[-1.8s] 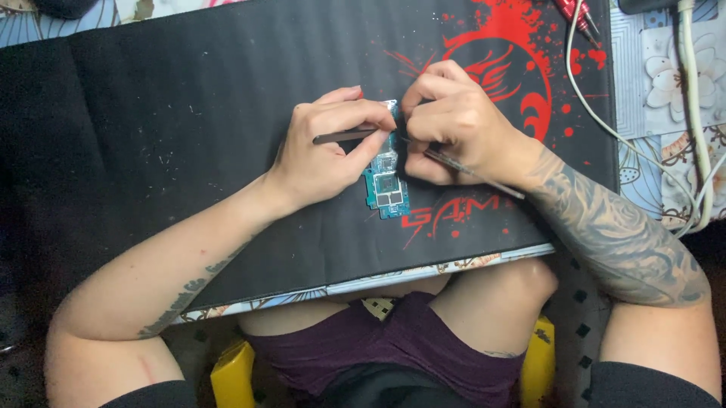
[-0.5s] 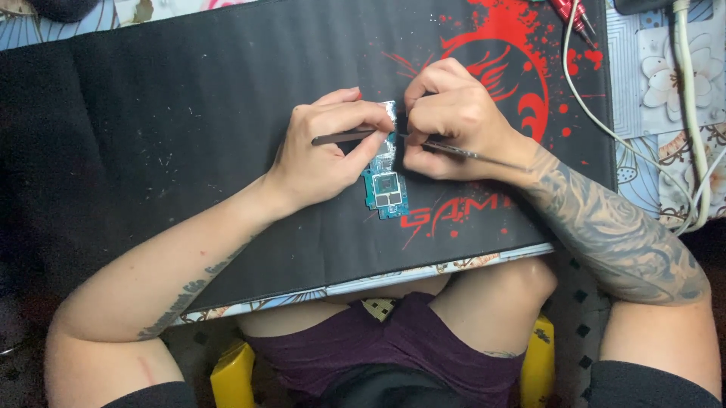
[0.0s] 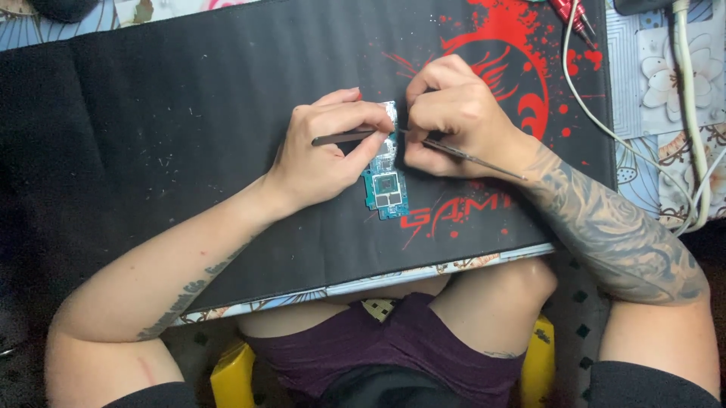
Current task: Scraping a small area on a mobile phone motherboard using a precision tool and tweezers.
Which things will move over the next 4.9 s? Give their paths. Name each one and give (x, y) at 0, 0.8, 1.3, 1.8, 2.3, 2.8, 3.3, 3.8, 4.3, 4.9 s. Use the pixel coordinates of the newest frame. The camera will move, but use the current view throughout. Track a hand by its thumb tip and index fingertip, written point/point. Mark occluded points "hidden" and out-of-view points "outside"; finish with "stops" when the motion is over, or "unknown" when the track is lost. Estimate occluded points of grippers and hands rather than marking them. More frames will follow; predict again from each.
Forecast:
right hand: (407, 148)/(423, 147) (413, 159)/(427, 155) (412, 156)/(429, 152) (411, 154)/(428, 153) (411, 156)/(428, 152) (412, 152)/(429, 148) (415, 158)/(430, 155) (417, 157)/(428, 153) (415, 151)/(431, 147) (419, 162)/(432, 156)

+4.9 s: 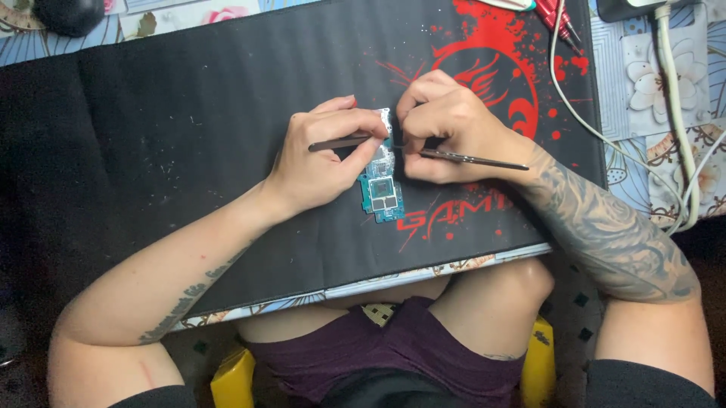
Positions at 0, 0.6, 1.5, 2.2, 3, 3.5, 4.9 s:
right hand: (411, 165)/(423, 158) (411, 162)/(423, 158) (410, 164)/(423, 158) (405, 160)/(425, 156) (408, 158)/(426, 155) (409, 155)/(427, 155) (407, 150)/(421, 153)

